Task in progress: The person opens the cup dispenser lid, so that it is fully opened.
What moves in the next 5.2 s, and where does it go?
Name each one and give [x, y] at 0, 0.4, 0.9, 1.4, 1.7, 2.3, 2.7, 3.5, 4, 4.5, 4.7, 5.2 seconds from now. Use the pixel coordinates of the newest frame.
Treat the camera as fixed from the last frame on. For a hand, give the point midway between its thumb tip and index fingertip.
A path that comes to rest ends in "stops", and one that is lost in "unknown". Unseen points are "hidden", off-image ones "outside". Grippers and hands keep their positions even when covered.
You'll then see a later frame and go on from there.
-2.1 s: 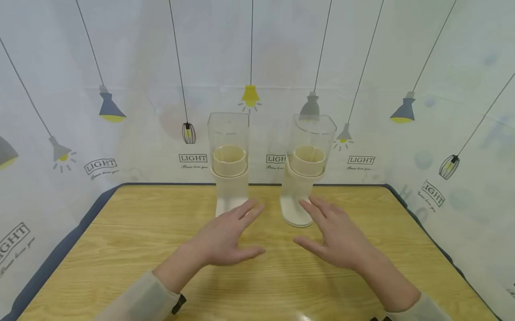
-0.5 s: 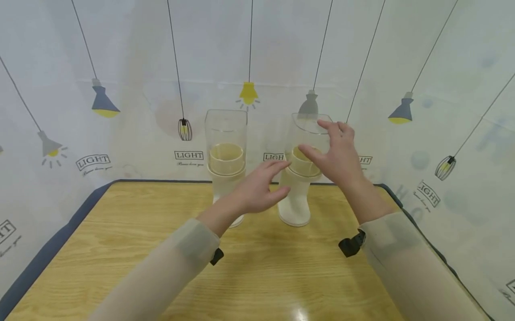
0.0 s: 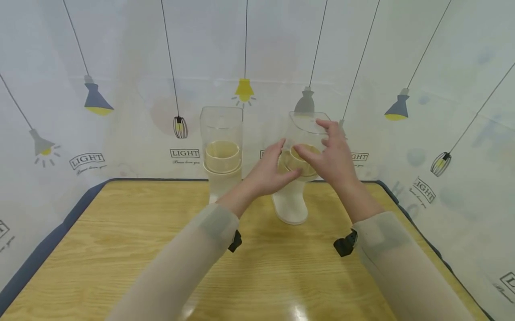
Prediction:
left hand: [291, 153] [294, 151] [297, 156] [299, 161] [299, 162] [301, 162] stops
right hand: [305, 136] [309, 137] [312, 138] [311, 136] [306, 132] [306, 131] [305, 127] [304, 127] [306, 127] [302, 130] [302, 129] [308, 124]

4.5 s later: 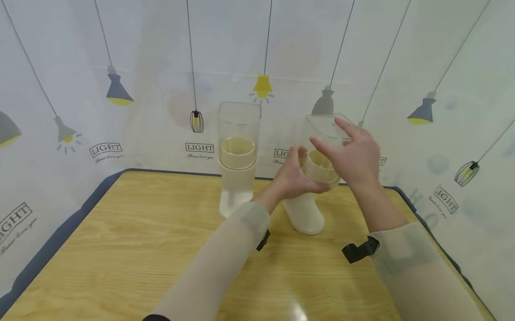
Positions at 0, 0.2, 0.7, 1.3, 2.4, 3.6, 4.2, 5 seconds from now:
clear plastic dispenser lid: [325, 146] [327, 147] [332, 142] [356, 133] [404, 176] [394, 199] [391, 193] [391, 192]
right hand: [321, 130] [322, 129] [328, 124] [356, 111] [401, 155] [394, 184] [394, 178] [393, 178]

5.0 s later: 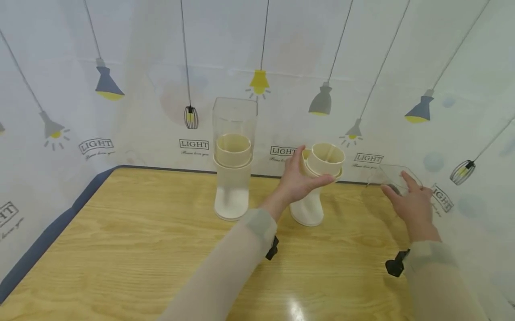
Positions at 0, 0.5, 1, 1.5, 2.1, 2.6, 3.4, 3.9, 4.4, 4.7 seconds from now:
left hand: [315, 159] [315, 159] [314, 159] [309, 172] [262, 185] [215, 162] [226, 138] [232, 145] [233, 154] [233, 157]
right hand: [389, 176] [390, 176] [393, 175] [399, 160] [347, 169] [308, 161] [241, 131] [233, 135] [238, 138] [240, 140]

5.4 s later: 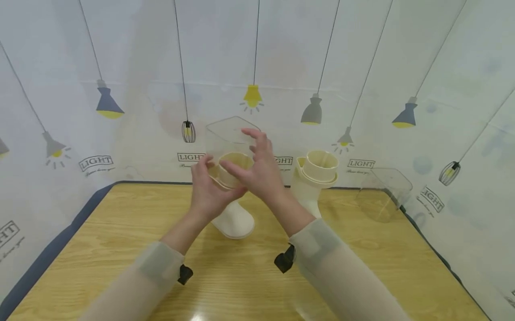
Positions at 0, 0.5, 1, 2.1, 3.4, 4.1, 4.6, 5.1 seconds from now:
clear plastic dispenser lid: [233, 150] [232, 150] [230, 149] [234, 149] [246, 137] [276, 144] [301, 161] [332, 191]
right hand: [235, 147] [233, 141] [231, 140] [232, 138] [254, 128] [283, 134] [311, 153] [337, 183]

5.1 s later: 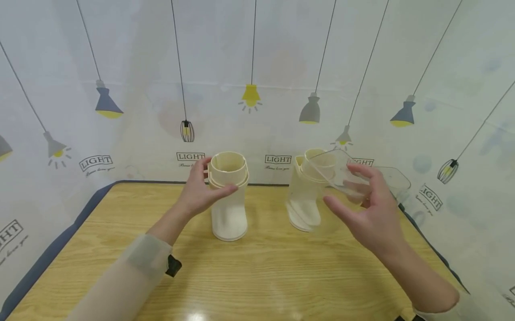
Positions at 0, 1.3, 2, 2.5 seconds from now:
clear plastic dispenser lid: [328, 189] [396, 225] [406, 224] [406, 223]
right hand: [333, 181] [392, 212] [408, 211] [407, 210]

